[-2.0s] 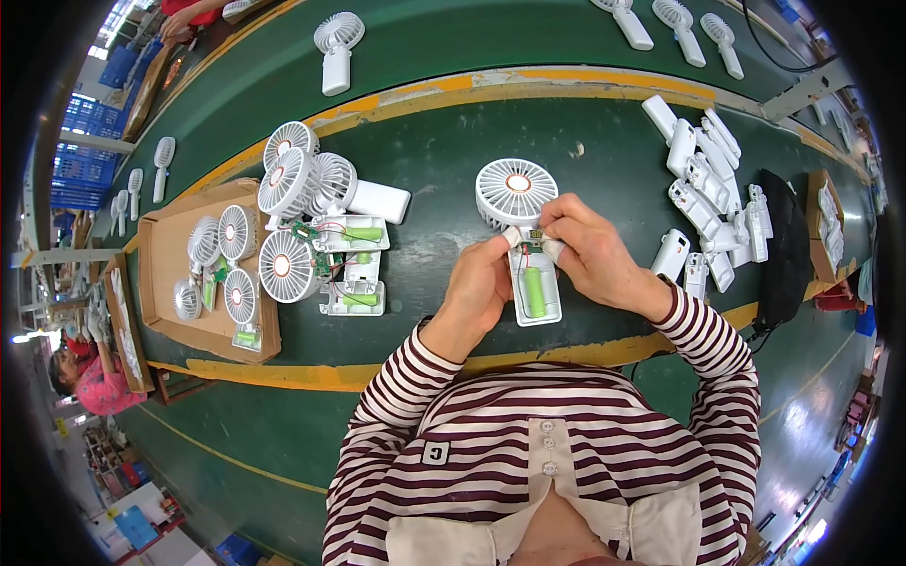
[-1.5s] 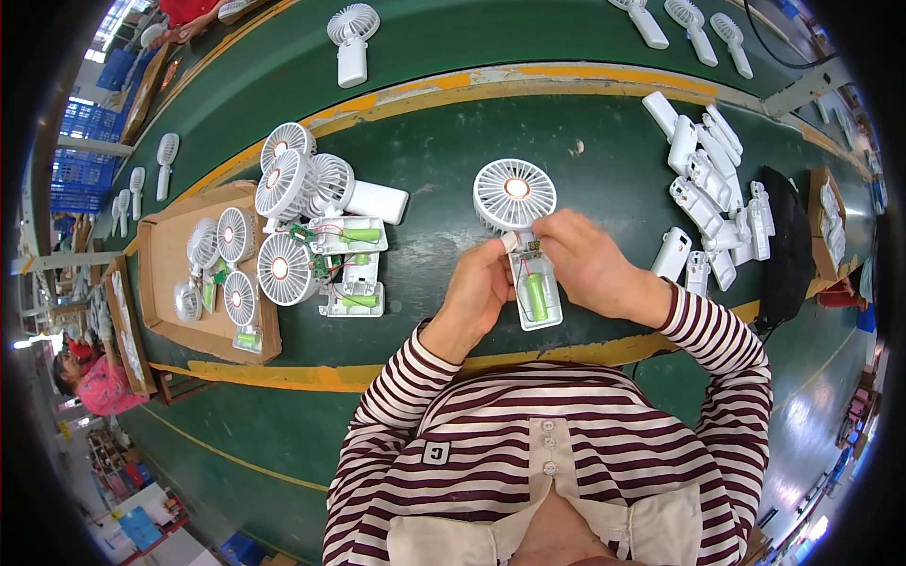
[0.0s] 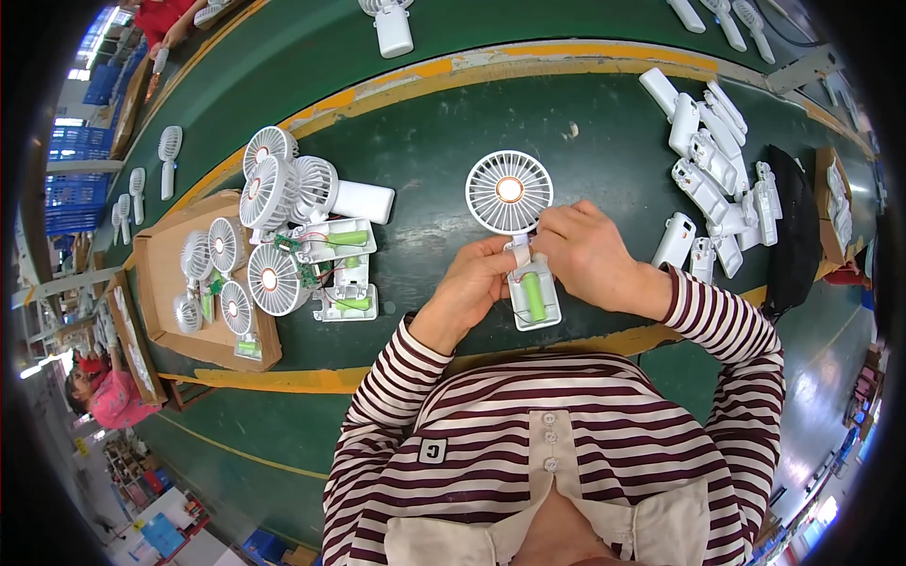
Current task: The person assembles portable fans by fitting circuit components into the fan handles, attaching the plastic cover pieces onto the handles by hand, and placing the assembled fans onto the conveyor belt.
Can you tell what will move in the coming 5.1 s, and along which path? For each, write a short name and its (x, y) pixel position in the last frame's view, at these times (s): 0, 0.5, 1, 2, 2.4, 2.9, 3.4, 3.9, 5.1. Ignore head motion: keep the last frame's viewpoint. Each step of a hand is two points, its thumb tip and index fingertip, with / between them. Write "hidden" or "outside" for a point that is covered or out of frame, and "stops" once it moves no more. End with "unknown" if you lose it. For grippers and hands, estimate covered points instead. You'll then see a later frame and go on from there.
white portable fan: (520, 236) (489, 210) (510, 213) (515, 286) (532, 300) (521, 238) (489, 229) (495, 232) (483, 224)
white plastic handle cover: (684, 123) (684, 123) (684, 123) (684, 123) (684, 123) (684, 123) (682, 115) (648, 135) (521, 262)
left hand: (522, 249)/(534, 245) (498, 224)/(502, 206) (510, 237)/(513, 217) (544, 285)/(547, 277) (555, 301)/(560, 285) (507, 248)/(518, 243) (494, 249)/(505, 241) (509, 245)/(521, 241) (485, 215)/(519, 220)
right hand: (550, 258)/(547, 250) (511, 266)/(532, 197) (538, 245)/(540, 198) (527, 226)/(513, 182) (549, 249)/(541, 192) (644, 140)/(651, 111) (675, 121)/(687, 113) (663, 165)/(655, 120) (532, 294)/(541, 251)

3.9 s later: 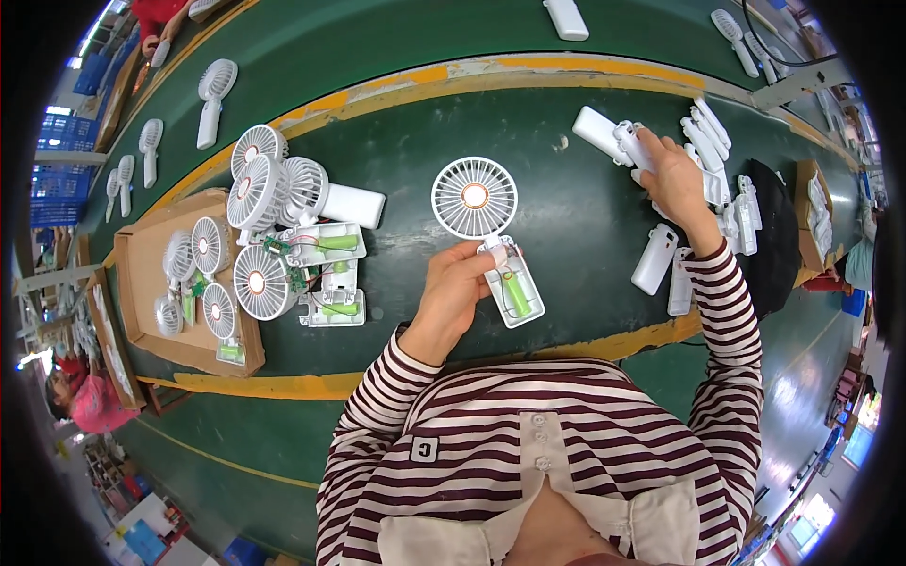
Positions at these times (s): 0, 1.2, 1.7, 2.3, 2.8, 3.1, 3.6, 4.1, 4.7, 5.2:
white portable fan: (490, 238) (484, 228) (486, 226) (488, 225) (487, 219) (491, 217) (495, 198) outside (653, 23) (653, 23)
white plastic handle cover: (634, 147) (517, 265) (519, 263) (516, 270) (510, 270) (511, 266) (516, 243) (565, 12) (594, 15) (594, 15)
white portable fan: (270, 209) (270, 209) (270, 209) (270, 209) (270, 209) (270, 209) (270, 209) (270, 209) (263, 206) (257, 238)
left hand: (498, 251)/(509, 247) (476, 220)/(509, 226) (481, 226)/(508, 229) (505, 231)/(512, 229) (502, 240)/(509, 218) (510, 245)/(513, 217) (513, 224)/(515, 198) (546, 245)/(539, 250) (541, 234)/(531, 240) (552, 240)/(546, 213)
right hand: (647, 176)/(642, 133) (521, 299)/(531, 257) (520, 298)/(533, 256) (514, 292)/(529, 248) (507, 280)/(508, 256) (512, 276)/(512, 244) (517, 251)/(520, 240) (560, 22)/outside (262, 169)/(284, 138) (261, 197)/(262, 136)

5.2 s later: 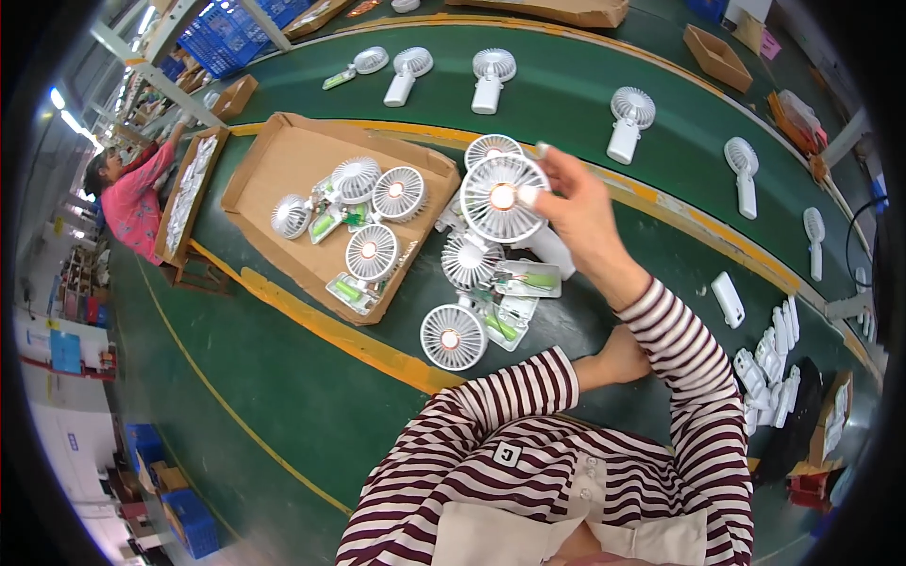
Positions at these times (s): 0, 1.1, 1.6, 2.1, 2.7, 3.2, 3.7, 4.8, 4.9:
white portable fan: (507, 224) (671, 341) (679, 330) (649, 332) (649, 323) (646, 330) (655, 341) (663, 322) (663, 323)
left hand: (665, 353)/(671, 332) (606, 365)/(626, 345) (622, 321)/(633, 353) (633, 366)/(637, 350) (640, 343)/(641, 338) (640, 337)/(641, 344) (637, 364)/(651, 359) (652, 313)/(661, 321) (648, 310)/(657, 319)
right hand: (527, 197)/(541, 155) (685, 353)/(718, 324) (721, 328)/(726, 298) (686, 311)/(686, 287) (680, 304)/(681, 280) (657, 378)/(664, 368) (670, 376)/(675, 364) (679, 342)/(682, 332) (679, 341)/(680, 332)

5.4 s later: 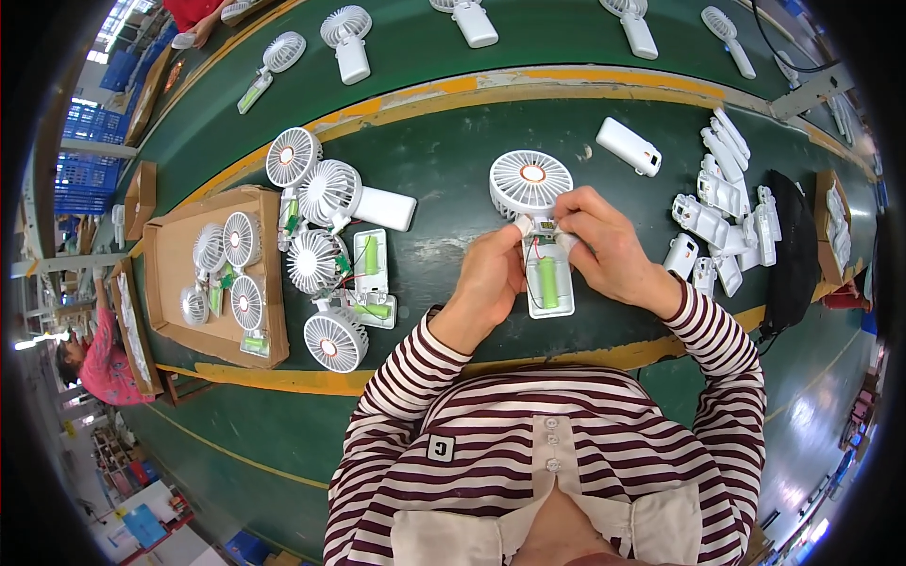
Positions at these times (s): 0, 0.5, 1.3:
left hand: (518, 224)/(544, 220) (519, 230)/(541, 229) (534, 256)/(544, 256)
right hand: (574, 240)/(567, 232) (566, 259)/(561, 246) (563, 265)/(563, 256)

